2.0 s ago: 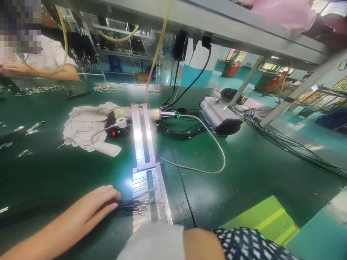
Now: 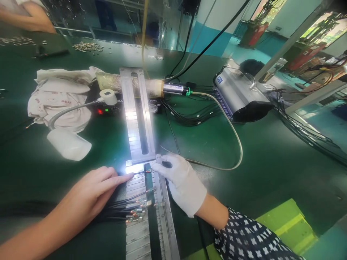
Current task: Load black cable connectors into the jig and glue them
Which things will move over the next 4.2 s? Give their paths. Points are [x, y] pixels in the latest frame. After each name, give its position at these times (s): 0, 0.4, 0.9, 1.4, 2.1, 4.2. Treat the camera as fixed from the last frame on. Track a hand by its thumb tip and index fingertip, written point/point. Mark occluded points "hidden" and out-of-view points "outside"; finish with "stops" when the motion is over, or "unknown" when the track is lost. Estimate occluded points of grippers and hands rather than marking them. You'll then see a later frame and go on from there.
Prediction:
black cable with metal connector: [131, 198] [131, 198] [133, 180] [135, 177] [136, 178] [130, 179]
left hand: [112, 183]/[132, 176] [114, 202]/[121, 200] [113, 185]/[127, 183] [107, 184]/[132, 179] [109, 184]/[132, 178] [119, 189]/[136, 185]
right hand: [167, 172]/[150, 167] [164, 172]/[150, 166] [165, 174]/[150, 166] [165, 174]/[150, 167] [163, 174]/[150, 166] [159, 177]/[146, 177]

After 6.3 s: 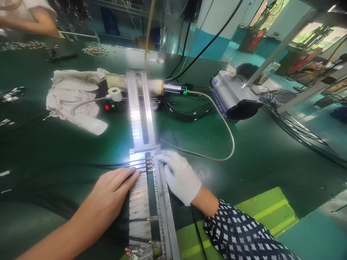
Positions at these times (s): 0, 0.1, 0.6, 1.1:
left hand: [127, 191]/[141, 173] [132, 196]/[140, 172] [119, 202]/[129, 186] [123, 198]/[130, 195]

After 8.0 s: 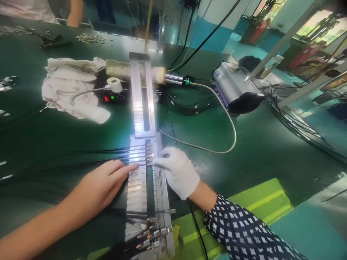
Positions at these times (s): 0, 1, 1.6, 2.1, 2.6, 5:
black cable with metal connector: hidden hidden hidden [132, 219] [139, 217] [140, 175]

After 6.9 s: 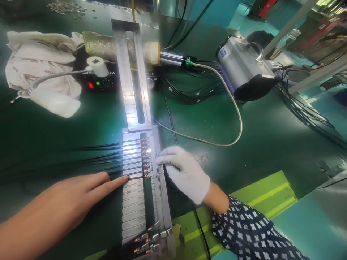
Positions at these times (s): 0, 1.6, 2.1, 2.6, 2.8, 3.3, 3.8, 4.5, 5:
black cable with metal connector: hidden hidden hidden [103, 195] [112, 202] [131, 184] [132, 184] [127, 184] [127, 184]
black cable with metal connector: hidden hidden hidden hidden hidden hidden hidden [116, 228] [124, 201]
bundle of black cables: [125, 253] hidden outside [99, 245] stops
right hand: [169, 165]/[153, 167] [168, 166]/[154, 169] [166, 167]/[155, 170] [167, 165]/[154, 167] [166, 169]/[153, 169] [166, 166]/[154, 170] [159, 175]/[147, 177] [165, 174]/[150, 173] [164, 172]/[150, 173]

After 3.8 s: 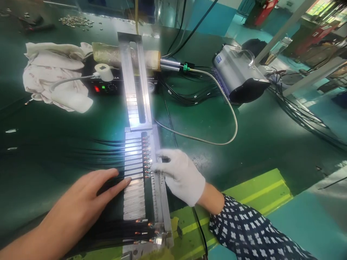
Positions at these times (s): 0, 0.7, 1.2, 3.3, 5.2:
black cable with metal connector: hidden [118, 221] [126, 196] [132, 184] [130, 184]
black cable with metal connector: hidden hidden hidden [131, 210] [135, 189]
right hand: [159, 171]/[148, 172] [165, 170]/[150, 170] [164, 169]/[150, 169] [165, 169]/[151, 170] [159, 182]/[151, 190]

